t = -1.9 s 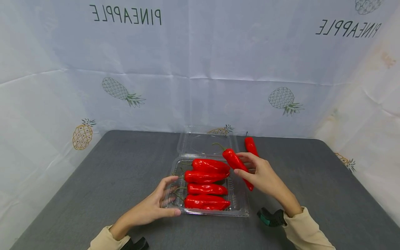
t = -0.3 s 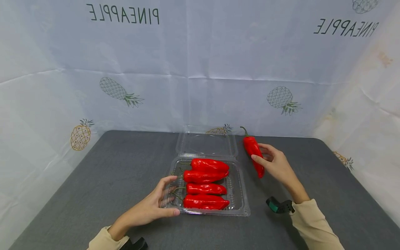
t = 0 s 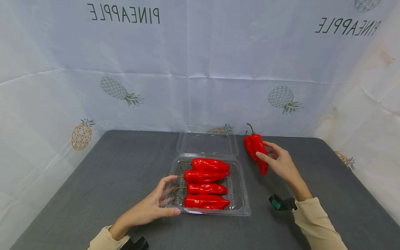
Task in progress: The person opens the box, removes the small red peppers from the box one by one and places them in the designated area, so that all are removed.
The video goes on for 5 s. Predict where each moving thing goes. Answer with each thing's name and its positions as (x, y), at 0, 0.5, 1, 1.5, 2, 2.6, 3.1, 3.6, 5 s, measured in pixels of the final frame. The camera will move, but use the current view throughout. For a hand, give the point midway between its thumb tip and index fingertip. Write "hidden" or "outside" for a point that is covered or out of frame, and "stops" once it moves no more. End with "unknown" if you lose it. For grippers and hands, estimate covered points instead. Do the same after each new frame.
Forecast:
red pepper: (260, 153) (264, 149) stops
right hand: (261, 148) (266, 144) (268, 143) (268, 143) (268, 145) (271, 148) (270, 147) (272, 147) (254, 149)

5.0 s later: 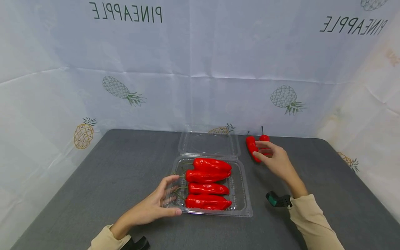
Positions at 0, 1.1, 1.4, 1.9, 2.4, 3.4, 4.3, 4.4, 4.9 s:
red pepper: (207, 176) (207, 176) (207, 176) (207, 176) (207, 176) (208, 175) (210, 185) (209, 186) (206, 190)
right hand: (256, 149) (228, 168) (224, 173) (213, 183) (208, 187) (215, 185) (216, 191) (213, 192) (212, 192)

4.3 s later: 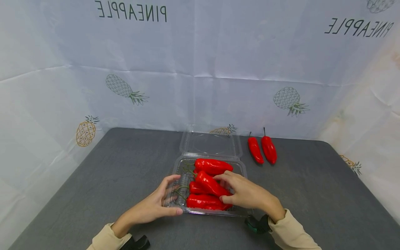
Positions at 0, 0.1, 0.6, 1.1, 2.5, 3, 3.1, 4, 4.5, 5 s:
red pepper: (212, 185) (211, 186) (208, 190) (210, 193) (219, 188) (230, 176) (233, 174) (245, 165) (252, 161) (264, 155)
right hand: (217, 191) (215, 192) (213, 193) (216, 198) (221, 193) (231, 180) (233, 178) (247, 167) (255, 162) (268, 156)

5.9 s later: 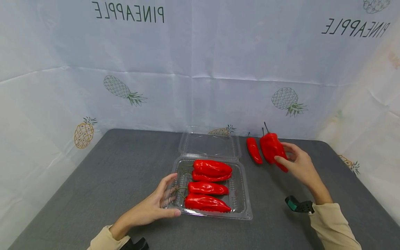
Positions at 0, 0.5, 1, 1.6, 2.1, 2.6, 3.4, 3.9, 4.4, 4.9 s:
right hand: (280, 150) (287, 149) (289, 150) (289, 150) (289, 150) (287, 150) (288, 151) (288, 151) (287, 150) (281, 149)

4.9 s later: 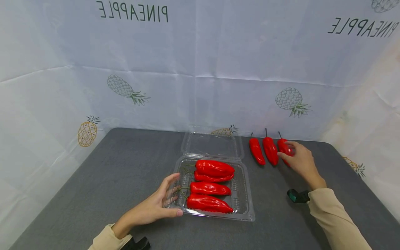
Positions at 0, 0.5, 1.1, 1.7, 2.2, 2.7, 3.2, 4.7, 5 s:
right hand: (284, 150) (270, 149) (256, 153) (243, 158) (232, 162) (224, 167) (218, 171) stops

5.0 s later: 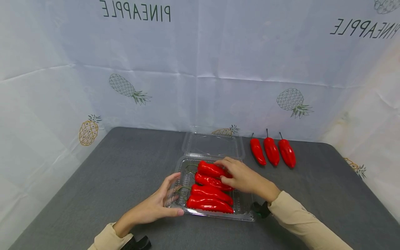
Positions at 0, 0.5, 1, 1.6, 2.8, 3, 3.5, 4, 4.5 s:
red pepper: (216, 171) (218, 174) (214, 178) (219, 172) (232, 159) (236, 157) (249, 153) (259, 152) (273, 150)
right hand: (218, 173) (221, 176) (219, 181) (220, 177) (234, 165) (239, 161) (253, 156) (264, 154) (277, 153)

